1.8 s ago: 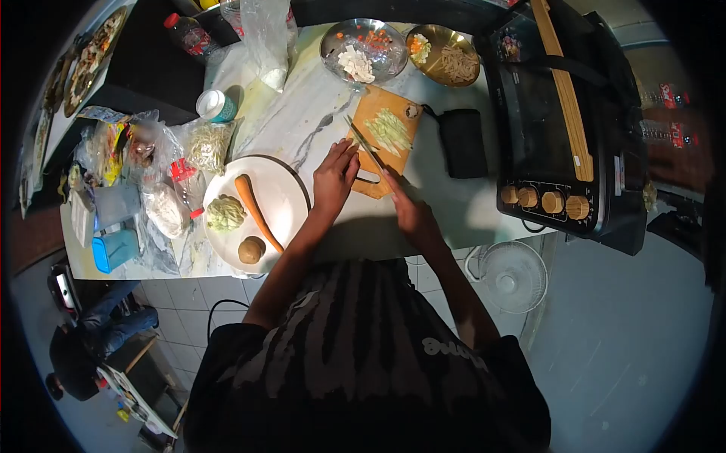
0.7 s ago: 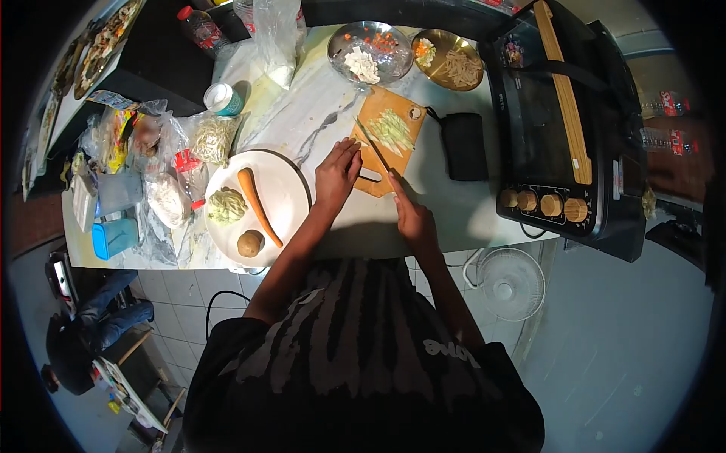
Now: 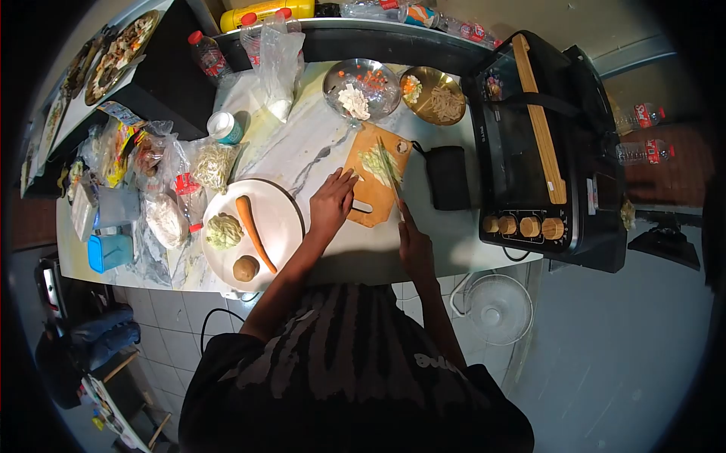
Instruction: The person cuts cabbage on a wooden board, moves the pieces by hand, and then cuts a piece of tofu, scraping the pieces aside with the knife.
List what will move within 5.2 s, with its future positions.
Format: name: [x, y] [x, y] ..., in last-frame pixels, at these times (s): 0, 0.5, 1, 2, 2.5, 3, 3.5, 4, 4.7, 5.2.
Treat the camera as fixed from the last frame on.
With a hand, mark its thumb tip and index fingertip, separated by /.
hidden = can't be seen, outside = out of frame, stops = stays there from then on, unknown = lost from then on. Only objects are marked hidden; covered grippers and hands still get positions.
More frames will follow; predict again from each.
kitchen knife: [391, 180] [366, 188] [364, 185] [365, 190] [364, 187] [363, 181] [366, 186] [364, 180] [376, 204] [365, 186]
left hand: [351, 186]/[355, 175] [350, 185]/[351, 174] [348, 186]/[352, 173] [410, 154]/[403, 147] [350, 178]/[347, 165] [354, 177]/[354, 173] stops
right hand: [402, 222]/[405, 196] [383, 224]/[382, 199] [380, 224]/[378, 199] [380, 224]/[376, 199] [378, 225]/[377, 201] [379, 224]/[378, 200] [377, 224]/[377, 198] [378, 216]/[378, 190] [385, 239]/[385, 214] [382, 225]/[381, 200]

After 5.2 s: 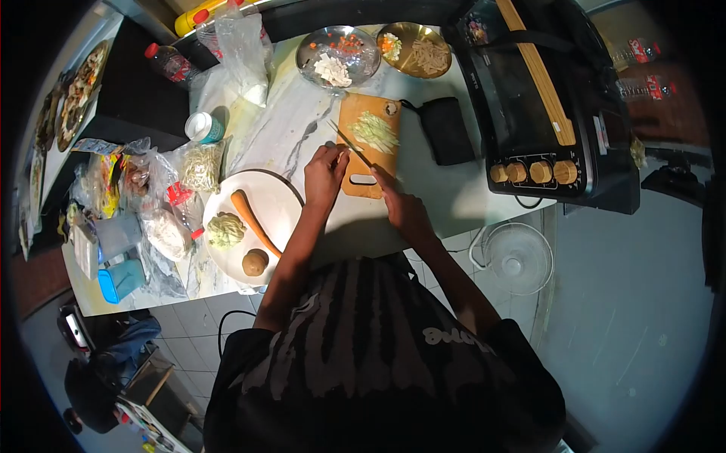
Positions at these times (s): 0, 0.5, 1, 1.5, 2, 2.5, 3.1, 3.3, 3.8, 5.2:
kitchen knife: [360, 154] [381, 167] [398, 153] [461, 188] [451, 209] [432, 215] [430, 214] [436, 200] [405, 138] [389, 129]
wooden cutting board: [368, 145] [368, 145] [368, 145] [368, 145] [367, 145] [369, 165] [368, 170] [368, 170] [367, 169] [360, 167]
pile of shredded cabbage: [375, 133] [375, 133] [375, 133] [375, 133] [375, 133] [375, 133] [375, 133] [375, 133] [375, 133] [358, 151]
left hand: [346, 151]/[345, 146] [347, 151]/[346, 147] [349, 163]/[344, 160] [428, 252]/[443, 237] [396, 193]/[391, 168] [387, 219]/[383, 204] [388, 224]/[383, 208] [388, 224]/[382, 208] [366, 195]/[360, 177] [371, 170]/[365, 155]
right hand: [384, 191]/[379, 165] [399, 202]/[397, 174] [408, 194]/[409, 169] [458, 233]/[466, 209] [451, 253]/[455, 233] [444, 249]/[443, 227] [433, 246]/[438, 251] [429, 236]/[443, 241] [396, 174]/[403, 163] [397, 159]/[402, 156]

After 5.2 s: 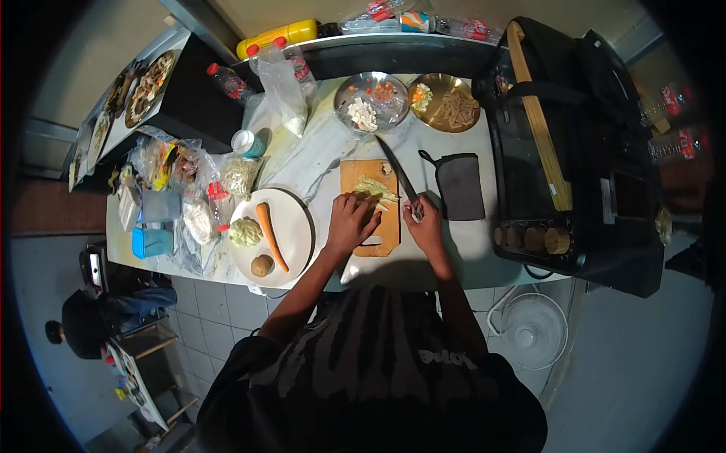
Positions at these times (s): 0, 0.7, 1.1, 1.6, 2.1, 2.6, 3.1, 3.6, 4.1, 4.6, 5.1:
kitchen knife: [402, 177] [393, 165] [379, 178] [398, 188] [409, 189] [412, 191] [410, 190] [409, 190] [388, 204] [380, 208] [428, 202]
pile of shredded cabbage: [375, 193] [381, 203] [377, 216] [369, 236] [369, 236] [366, 235] [366, 233] [364, 237] [366, 243] [368, 241] [350, 249]
left hand: [376, 212]/[373, 197] [378, 215]/[376, 191] [379, 224]/[375, 207] [366, 242]/[376, 211] [361, 232]/[367, 217] [355, 244]/[358, 233] [360, 240]/[357, 235] [362, 243]/[362, 239] [365, 245]/[364, 240] [367, 241]/[366, 236] [362, 216]/[361, 214]
right hand: [404, 206]/[410, 204] [395, 199]/[405, 194] [392, 206]/[401, 203] [402, 226]/[409, 220] [405, 228]/[410, 221] [408, 228]/[411, 226] [406, 228]/[408, 224] [405, 229]/[408, 228] [394, 241]/[404, 240] [395, 240]/[405, 234] [395, 232]/[403, 236]

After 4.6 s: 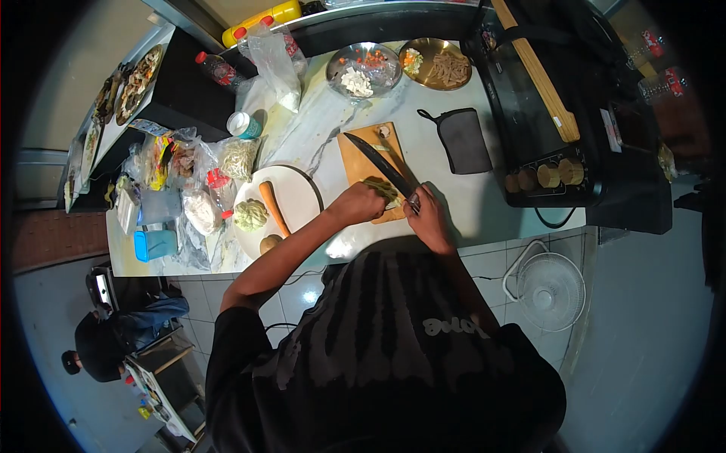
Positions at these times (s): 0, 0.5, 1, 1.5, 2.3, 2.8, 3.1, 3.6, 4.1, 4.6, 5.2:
kitchen knife: [387, 169] [436, 153] [406, 154] [398, 133] [380, 129] [378, 129] [377, 129] [381, 128] [386, 125] [385, 128] [381, 128]
pile of shredded cabbage: [382, 190] [366, 181] stops
small cabbage leaf piece: hidden [373, 174] [354, 148] [371, 156] [367, 149] [365, 146] [363, 145] [368, 147] [373, 153] [372, 155] [370, 159]
left hand: [377, 205]/[375, 200] [371, 172]/[370, 171] [349, 155]/[350, 143] [361, 157]/[367, 148] [362, 154]/[364, 139] [357, 151]/[360, 138] [352, 147]/[355, 136] [357, 149]/[360, 139] [365, 155]/[367, 145] stops
right hand: [406, 199]/[415, 193] [407, 186]/[415, 191] [401, 175]/[395, 172] [404, 172]/[395, 157] [384, 171]/[390, 129] [380, 172]/[386, 129] [379, 171]/[386, 129] [383, 168]/[391, 127] [385, 163]/[395, 124] [383, 166]/[394, 127] [379, 164]/[390, 126]

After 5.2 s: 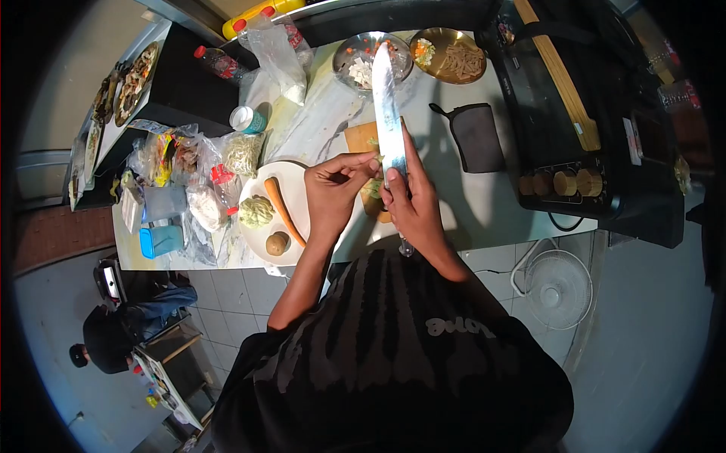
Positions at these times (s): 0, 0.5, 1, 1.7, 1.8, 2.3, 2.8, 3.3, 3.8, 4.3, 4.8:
kitchen knife: [390, 129] [387, 130] [387, 127] [396, 125] [395, 125] [393, 124] [395, 124] [402, 129] [383, 144] [381, 149] [382, 154]
small cabbage leaf piece: [379, 162] [380, 166] [379, 172] [384, 165] [384, 166] [384, 165] [388, 163] [390, 171] [384, 185] [379, 189] hidden
left hand: [372, 161]/[371, 148] [375, 164]/[375, 151] [371, 169]/[375, 159] [380, 172]/[379, 159] [380, 170]/[378, 159] [374, 164]/[374, 151] [381, 167]/[380, 156] [386, 173]/[389, 161] [380, 183]/[382, 177] [374, 186]/[377, 182] [383, 196]/[390, 190]
right hand: [388, 168]/[400, 126] [386, 169]/[398, 127] [385, 166]/[397, 126] [388, 163]/[403, 124] [388, 161]/[404, 122] [386, 165]/[402, 121] [389, 163]/[409, 120] [394, 159]/[411, 125] [389, 171]/[385, 143] [391, 172]/[385, 146] [394, 176]/[387, 152]

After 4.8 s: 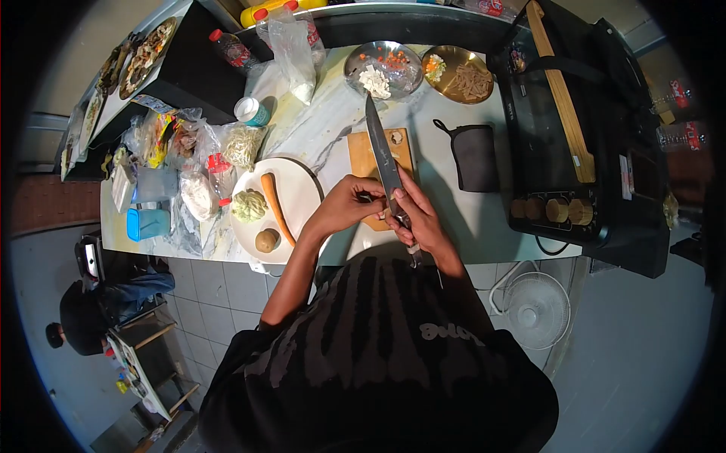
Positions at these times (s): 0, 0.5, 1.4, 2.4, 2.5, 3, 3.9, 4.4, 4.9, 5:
kitchen knife: [386, 164] [395, 163] [467, 283] [394, 114] [397, 112] [411, 120] [397, 169] stops
thin pale cabbage strip: [381, 150] [381, 150] [381, 150] [363, 148] [360, 148] [369, 143] [370, 139] [370, 142] [379, 140] [383, 143]
left hand: [382, 204]/[389, 200] [386, 198]/[391, 190] [381, 193]/[385, 183] [363, 159]/[361, 151] [363, 160]/[360, 150] [375, 157]/[378, 143] [380, 156]/[380, 150] stops
right hand: [396, 187]/[390, 162] [402, 183]/[391, 166] [476, 306]/[480, 307] [387, 149]/[398, 142] [386, 148]/[399, 142] [403, 144]/[408, 141] [414, 217]/[406, 175] [398, 217]/[400, 177] stops

